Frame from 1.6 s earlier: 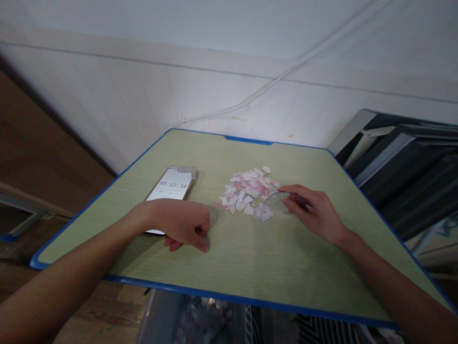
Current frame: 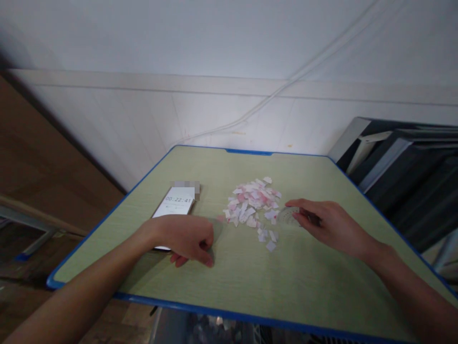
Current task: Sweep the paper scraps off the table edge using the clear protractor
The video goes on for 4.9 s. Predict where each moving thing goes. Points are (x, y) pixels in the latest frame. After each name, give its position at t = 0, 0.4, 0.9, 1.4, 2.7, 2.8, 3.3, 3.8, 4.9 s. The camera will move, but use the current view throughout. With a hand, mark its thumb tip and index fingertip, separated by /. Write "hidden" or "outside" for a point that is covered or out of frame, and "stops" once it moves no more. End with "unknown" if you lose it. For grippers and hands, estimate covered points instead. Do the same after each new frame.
clear plastic protractor: (291, 216) (292, 218) (290, 228) (288, 234) (285, 233) (287, 240) (277, 237) (278, 237) (293, 237)
small bunch of white paper scraps: (268, 238) (268, 238) (268, 238) (266, 239) (273, 244) (274, 248) (273, 250) (273, 249) (284, 261)
right hand: (294, 213)/(283, 210) (294, 214)/(283, 211) (292, 221)/(281, 217) (290, 227)/(278, 225) (288, 230)/(277, 228) (288, 231)/(277, 230) (281, 231)/(269, 227) (280, 231)/(268, 227) (294, 231)/(281, 230)

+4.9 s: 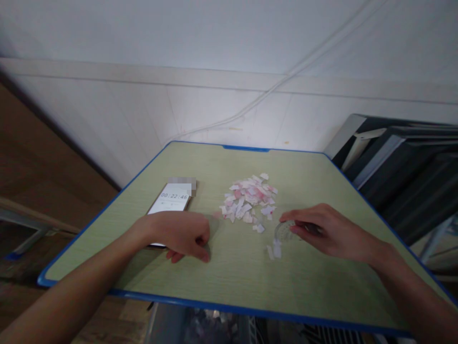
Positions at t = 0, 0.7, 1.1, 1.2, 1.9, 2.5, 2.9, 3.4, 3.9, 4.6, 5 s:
clear plastic protractor: (288, 232) (271, 240) (289, 243) (284, 236) (268, 249) (275, 225) (280, 228) (282, 221) (281, 227) (276, 229) (273, 228)
right hand: (289, 227)/(276, 226) (277, 235)/(263, 230) (287, 235)/(276, 235) (285, 231)/(273, 229) (272, 239)/(261, 234) (281, 220)/(270, 217) (283, 222)/(273, 220) (286, 217)/(275, 214) (284, 223)/(273, 221) (281, 224)/(270, 220) (277, 223)/(267, 217)

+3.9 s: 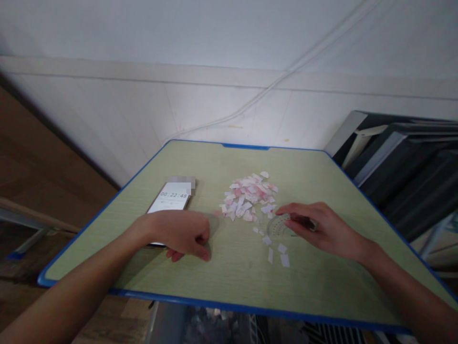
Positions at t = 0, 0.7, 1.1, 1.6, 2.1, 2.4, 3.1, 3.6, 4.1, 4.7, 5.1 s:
clear plastic protractor: (282, 226) (277, 227) (273, 226) (275, 227) (278, 228) (284, 230) (291, 243) (291, 252) (284, 237) (282, 234) (279, 233)
small bunch of white paper scraps: (278, 254) (278, 254) (278, 254) (278, 254) (278, 254) (279, 259) (283, 268) (287, 276) stops
right hand: (285, 221)/(273, 219) (281, 223)/(270, 219) (277, 221)/(267, 215) (278, 220)/(267, 217) (282, 226)/(272, 224) (288, 227)/(285, 229) (294, 241)/(301, 242) (295, 248)/(296, 251) (288, 234)/(290, 237) (286, 232)/(287, 234) (285, 231)/(286, 233)

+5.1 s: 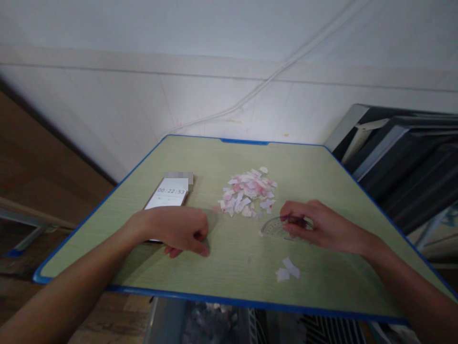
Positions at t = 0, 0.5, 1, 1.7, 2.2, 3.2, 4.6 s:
clear plastic protractor: (278, 228) (304, 255) (297, 282) (300, 277) (311, 299) (312, 292) (290, 220)
small bunch of white paper scraps: (288, 270) (290, 279) (297, 309) hidden hidden hidden hidden
right hand: (284, 226)/(285, 228) (294, 247)/(302, 247) (297, 279)/(305, 274) (304, 280)/(314, 273) (314, 305)/(320, 292) (315, 299)/(325, 287) (284, 215)/(286, 217)

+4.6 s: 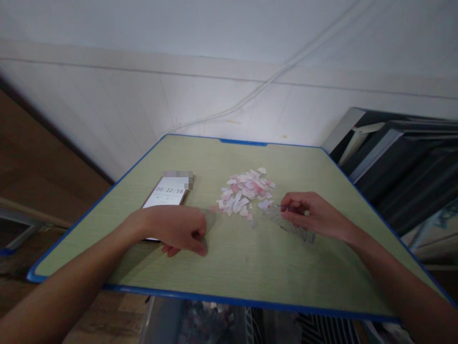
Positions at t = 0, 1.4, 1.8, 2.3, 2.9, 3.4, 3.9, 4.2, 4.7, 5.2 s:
clear plastic protractor: (288, 221) (260, 249) (281, 232) (239, 259) (215, 281) (224, 281) (224, 294) (244, 254) (264, 223) (266, 222)
small square white paper scrap: (250, 217) (250, 217) (250, 217) (250, 217) (250, 217) (250, 217) (250, 217) (250, 217) (247, 231) (249, 233)
right hand: (282, 215)/(284, 218) (257, 243)/(250, 240) (274, 224)/(277, 226) (236, 250)/(236, 248) (213, 279)/(205, 269) (229, 274)/(221, 272) (221, 304)/(215, 296) (246, 239)/(235, 237) (271, 218)/(263, 209) (273, 218)/(264, 211)

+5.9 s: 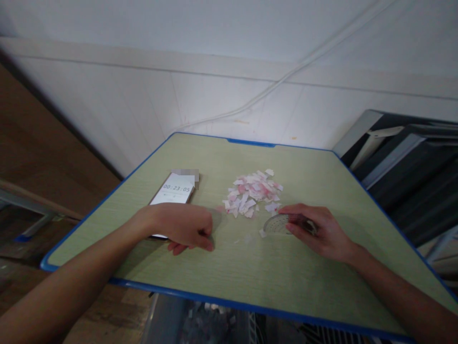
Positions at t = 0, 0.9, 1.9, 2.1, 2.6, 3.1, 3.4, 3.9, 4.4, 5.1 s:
clear plastic protractor: (281, 226) (306, 289) (249, 245) (240, 268) (238, 272) (247, 251) (293, 267) (306, 289) (303, 268) (302, 228)
small square white paper scrap: (262, 233) (308, 326) hidden hidden hidden hidden hidden hidden hidden hidden
right hand: (287, 222)/(276, 215) (305, 282)/(290, 284) (258, 254)/(256, 246) (253, 271)/(249, 261) (248, 278)/(244, 269) (256, 254)/(252, 246) (293, 267)/(286, 260) (318, 289)/(328, 282) (308, 273)/(319, 273) (297, 225)/(281, 216)

